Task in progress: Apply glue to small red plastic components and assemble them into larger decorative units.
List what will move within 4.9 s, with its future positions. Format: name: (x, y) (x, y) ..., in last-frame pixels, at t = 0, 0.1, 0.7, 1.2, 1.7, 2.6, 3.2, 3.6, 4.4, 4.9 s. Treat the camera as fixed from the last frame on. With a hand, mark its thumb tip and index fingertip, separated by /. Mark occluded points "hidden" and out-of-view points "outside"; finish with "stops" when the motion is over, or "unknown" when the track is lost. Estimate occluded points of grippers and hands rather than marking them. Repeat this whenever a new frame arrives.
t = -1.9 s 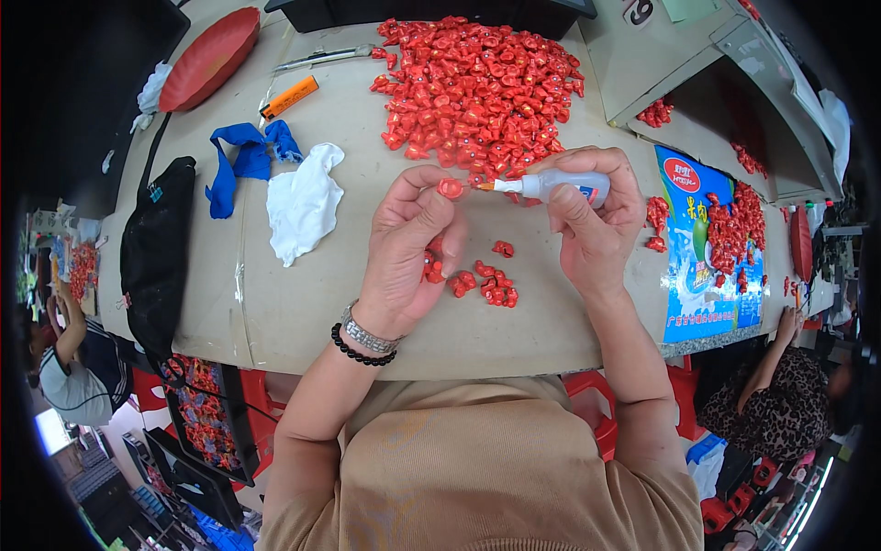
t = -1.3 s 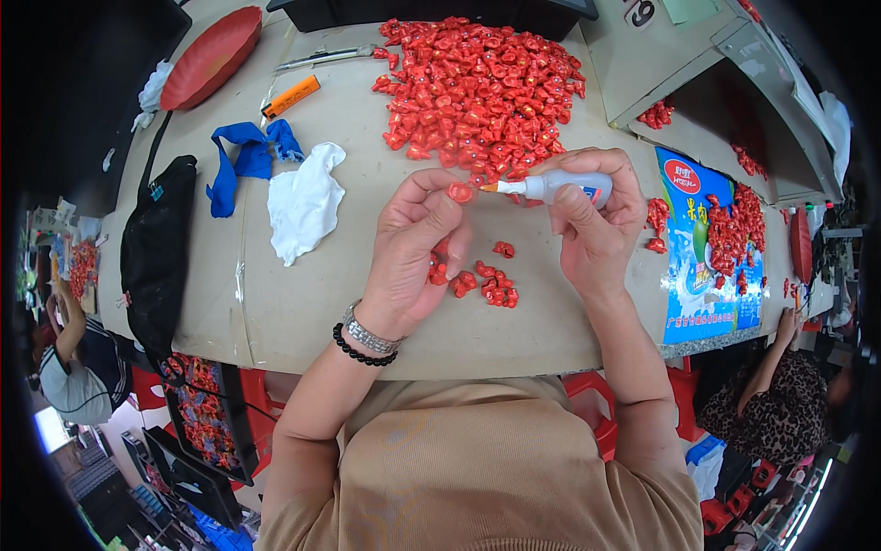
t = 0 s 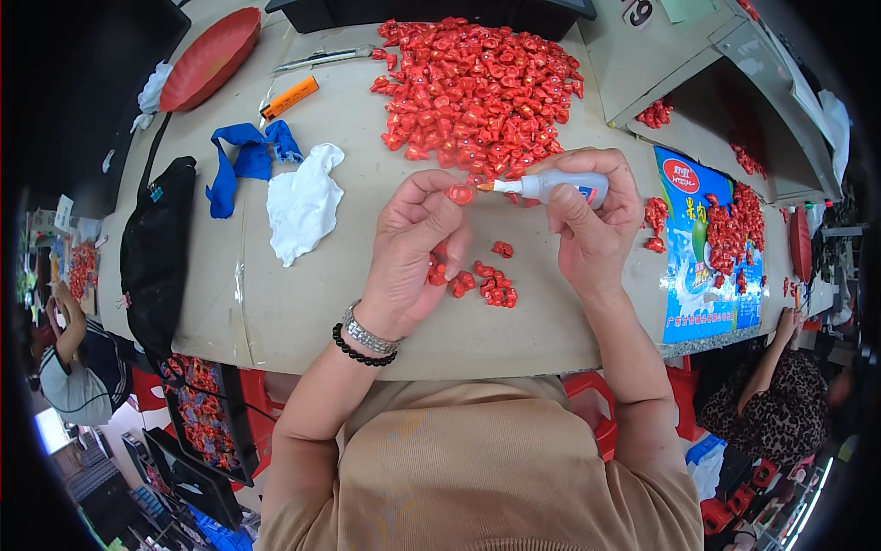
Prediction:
small glue bottle with orange tip: (556, 186) (555, 186) (555, 185) (556, 191) (551, 192) (574, 156) (556, 221) (525, 248) (545, 135) (552, 161)
small red plastic piece: (460, 194) (460, 194) (457, 192) (452, 191) (451, 190) (440, 179) (412, 160) (420, 163) (423, 170) (441, 182)
small red plastic piece: (502, 249) (502, 249) (502, 249) (502, 249) (502, 249) (502, 249) (502, 249) hidden hidden (496, 162)
handful of red plastic pieces: (436, 269) (436, 269) (435, 268) (434, 268) (433, 268) (426, 258) (409, 242) (413, 245) (416, 243) (424, 250)
left hand: (448, 194)/(455, 186) (448, 195)/(454, 187) (445, 196)/(452, 185) (442, 194)/(444, 182) (440, 196)/(443, 183) (431, 182)/(436, 174) (403, 171)/(413, 157) (403, 168)/(423, 159) (405, 176)/(424, 169) (427, 187)/(439, 183)
right hand: (558, 186)/(567, 167) (557, 185)/(566, 167) (557, 186)/(566, 165) (558, 191)/(566, 170) (551, 193)/(558, 171) (577, 171)/(586, 134) (522, 237)/(527, 224) (518, 250)/(519, 232) (496, 139)/(501, 133) (501, 162)/(509, 148)

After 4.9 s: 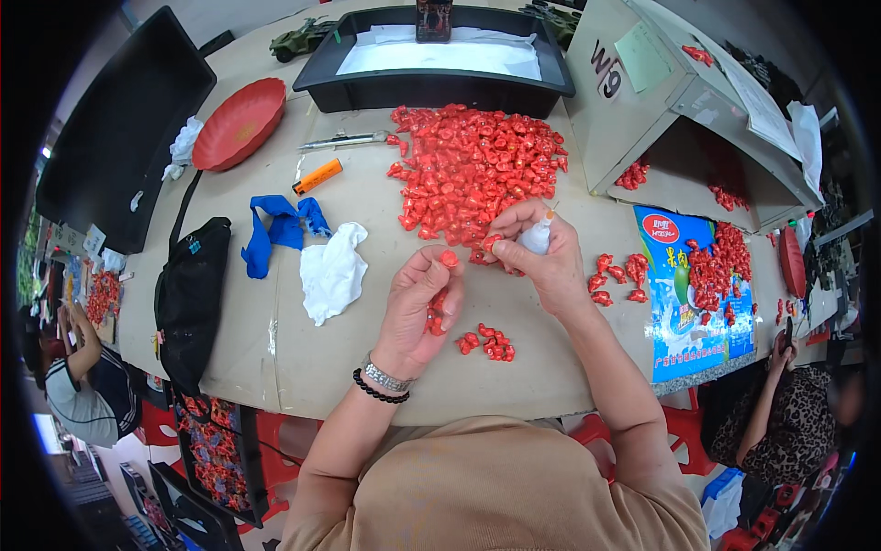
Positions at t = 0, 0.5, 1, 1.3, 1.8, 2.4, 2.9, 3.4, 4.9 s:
small glue bottle with orange tip: (537, 237) (537, 244) (530, 253) (530, 255) (529, 261) (521, 269) (517, 271) (517, 273) (520, 256)
small red plastic piece: (449, 259) (462, 264) (470, 270) (471, 272) (472, 278) (469, 281) (468, 280) (466, 281) (462, 267)
small red plastic piece: (491, 242) (482, 255) (480, 264) (480, 267) (478, 276) (476, 280) (475, 279) (473, 280) (470, 263)
left hand: (438, 263)/(447, 259) (454, 261)/(458, 257) (464, 269)/(464, 267) (466, 272)/(465, 273) (467, 276)/(464, 278) (469, 287)/(459, 285) (467, 285)/(459, 283) (469, 283)/(460, 280) (442, 257)/(457, 270)
right hand: (496, 241)/(502, 229) (497, 253)/(491, 240) (495, 260)/(493, 250) (494, 263)/(494, 255) (488, 269)/(496, 262) (485, 277)/(492, 271) (481, 279)/(492, 271) (482, 278)/(488, 272) (480, 264)/(482, 252)

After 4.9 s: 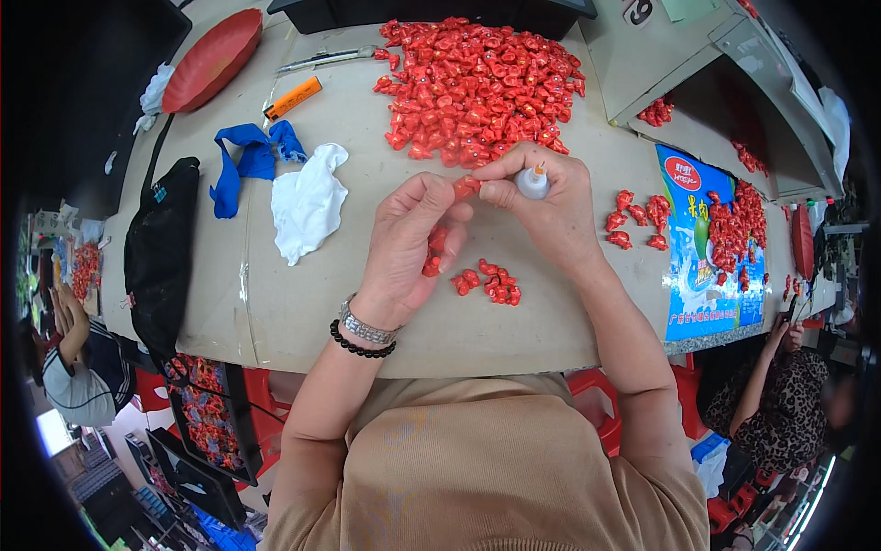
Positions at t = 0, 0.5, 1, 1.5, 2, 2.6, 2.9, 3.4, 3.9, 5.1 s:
small glue bottle with orange tip: (533, 182) (535, 183) (531, 194) (529, 189) (525, 178) (580, 134) (675, 174) (636, 163) (539, 146) (576, 181)
small red plastic piece: (461, 189) (472, 187) (472, 193) (471, 190) (465, 193) (515, 153) (638, 184) (640, 176) (642, 166) (642, 166)
small red plastic piece: (472, 185) (478, 187) (478, 193) (477, 190) (471, 187) (522, 144) (645, 179) (641, 170) (637, 159) (637, 159)
handful of red plastic pieces: (434, 253) (440, 260) (437, 256) (437, 255) (435, 254) (414, 235) (410, 241) (413, 240) (416, 256) (430, 258)
left hand: (437, 178)/(455, 195) (460, 195)/(463, 192) (463, 200)/(464, 193) (460, 193)/(463, 196) (447, 188)/(454, 206) (418, 173)/(451, 157) (429, 202)/(436, 168) (430, 189)/(445, 164) (438, 190)/(455, 166) (433, 182)/(464, 160)
right hand: (483, 188)/(486, 175) (487, 192)/(485, 178) (482, 202)/(494, 187) (483, 198)/(488, 184) (481, 192)/(480, 184) (542, 143)/(542, 136) (656, 180)/(658, 177) (603, 174)/(606, 134) (520, 166)/(525, 123) (581, 184)/(590, 159)

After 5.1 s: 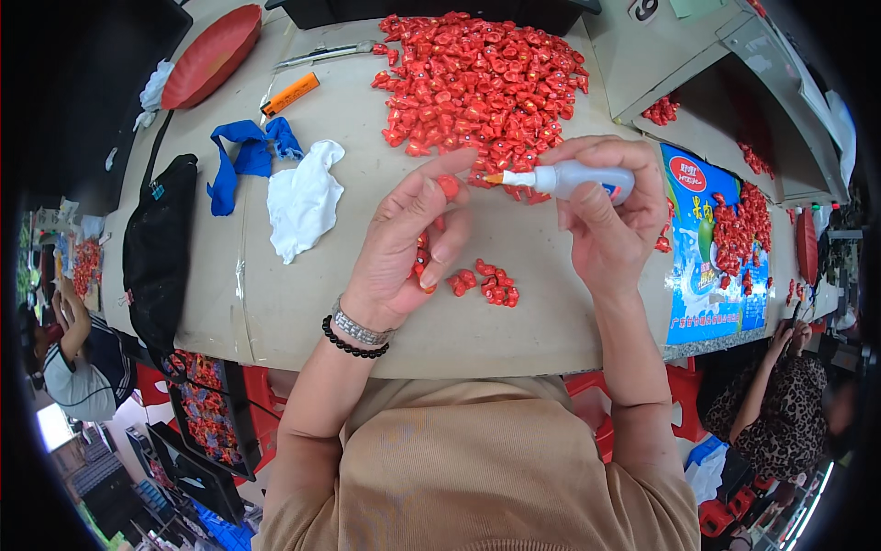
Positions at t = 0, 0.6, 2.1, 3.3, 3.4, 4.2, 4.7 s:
small glue bottle with orange tip: (575, 180) (561, 199) (559, 198) (555, 199) (555, 199) (565, 193) (562, 188)
left hand: (427, 180)/(461, 158) (438, 184)/(462, 184) (442, 186)/(457, 182) (443, 195)/(441, 177) (444, 195)/(441, 176) (438, 187)/(443, 176) (420, 178)/(454, 189)
right hand: (580, 184)/(590, 158) (554, 209)/(571, 185) (551, 205)/(566, 187) (536, 213)/(563, 192) (536, 212)/(561, 192) (557, 199)/(576, 179) (563, 190)/(579, 171)

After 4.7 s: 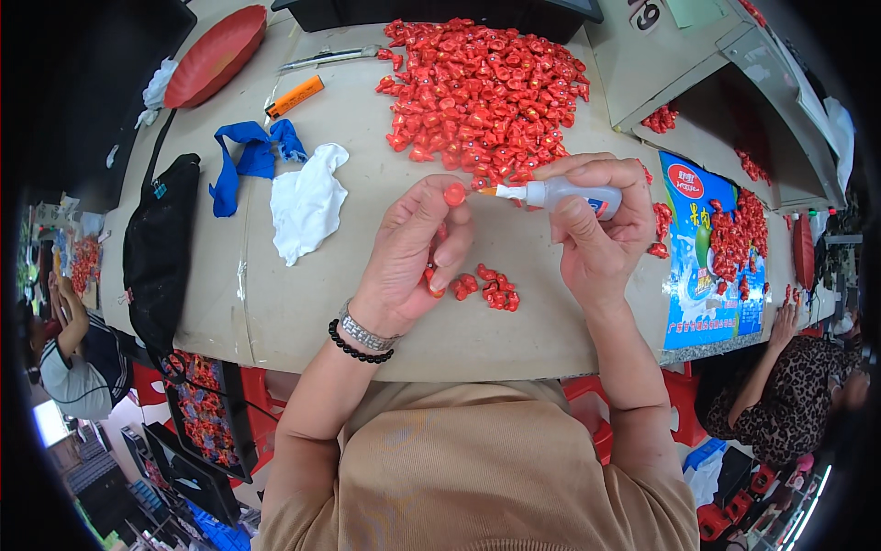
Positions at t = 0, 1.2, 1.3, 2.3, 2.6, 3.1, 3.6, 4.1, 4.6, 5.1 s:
small red plastic piece: (454, 194) (461, 204) (461, 204) (452, 200) (450, 199) (451, 201) (462, 205) stops
left hand: (425, 183)/(458, 195) (426, 183)/(462, 213) (426, 182)/(461, 211) (418, 183)/(458, 210) (416, 182)/(458, 216) (413, 175)/(457, 212) (431, 182)/(461, 216) stops

